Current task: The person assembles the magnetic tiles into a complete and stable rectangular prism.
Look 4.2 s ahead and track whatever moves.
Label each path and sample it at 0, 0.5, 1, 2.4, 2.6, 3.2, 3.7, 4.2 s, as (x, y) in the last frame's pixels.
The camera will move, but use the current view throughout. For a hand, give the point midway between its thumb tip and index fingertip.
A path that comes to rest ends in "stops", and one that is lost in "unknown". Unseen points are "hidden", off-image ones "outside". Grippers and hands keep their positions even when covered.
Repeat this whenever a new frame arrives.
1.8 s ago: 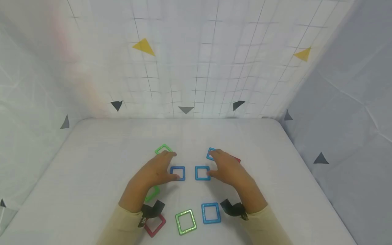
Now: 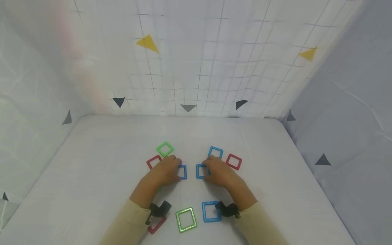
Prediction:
left hand: (185, 172) (187, 173) (188, 173) (189, 173) (189, 171) (179, 174) (169, 180) (163, 185)

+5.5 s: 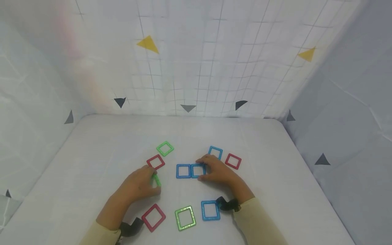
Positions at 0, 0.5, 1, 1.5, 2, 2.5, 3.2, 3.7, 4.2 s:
green square magnetic tile: (153, 182) (154, 179) (158, 176) (162, 173) (167, 170) (171, 169) (175, 168) stops
left hand: (161, 181) (164, 178) (167, 176) (171, 173) (175, 171) (178, 170) (181, 168) stops

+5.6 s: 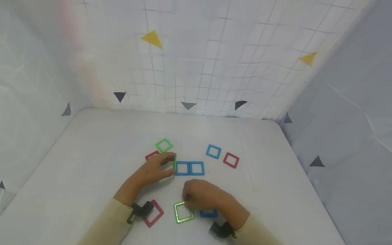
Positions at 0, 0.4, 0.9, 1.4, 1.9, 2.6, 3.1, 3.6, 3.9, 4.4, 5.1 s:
green square magnetic tile: (184, 212) (184, 203) (186, 191) (192, 180) (195, 173) (190, 173) (185, 172) (183, 172) stops
right hand: (187, 204) (188, 197) (191, 186) (198, 176) (202, 170) (196, 171) (191, 171) (189, 170) (188, 170) (198, 173) (211, 195)

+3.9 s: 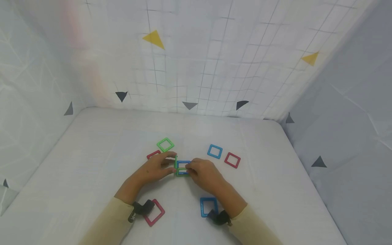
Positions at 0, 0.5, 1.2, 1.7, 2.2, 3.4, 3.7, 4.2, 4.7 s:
blue square magnetic tile: (209, 207) (209, 207) (209, 207) (210, 207) (209, 206) (211, 183) (211, 180) (209, 177) (207, 174)
right hand: (190, 170) (199, 172) (213, 195) (214, 201) (213, 199) (217, 181) (217, 179) (215, 174) (214, 172)

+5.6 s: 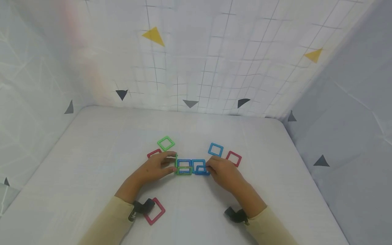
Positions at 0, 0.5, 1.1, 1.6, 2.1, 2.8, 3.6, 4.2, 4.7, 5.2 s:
blue square magnetic tile: (199, 166) (199, 166) (199, 166) (199, 166) (199, 169) (196, 179) stops
blue square magnetic tile: (202, 170) (200, 171) (199, 171) (200, 172) (198, 175) (193, 183) stops
right hand: (210, 169) (206, 169) (210, 163) (210, 163) (209, 167) (209, 176) (221, 166) (238, 155) (242, 156) (243, 157)

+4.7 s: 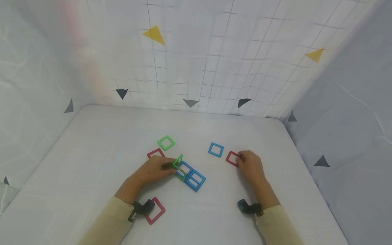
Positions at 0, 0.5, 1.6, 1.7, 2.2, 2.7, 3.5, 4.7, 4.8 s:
red square magnetic tile: (233, 159) (233, 162) (229, 162) (229, 163) (222, 168) (215, 171) (209, 174) (201, 172) (201, 172)
right hand: (242, 156) (243, 157) (237, 161) (236, 162) (228, 167) (222, 171) (215, 174) (207, 171) (207, 171)

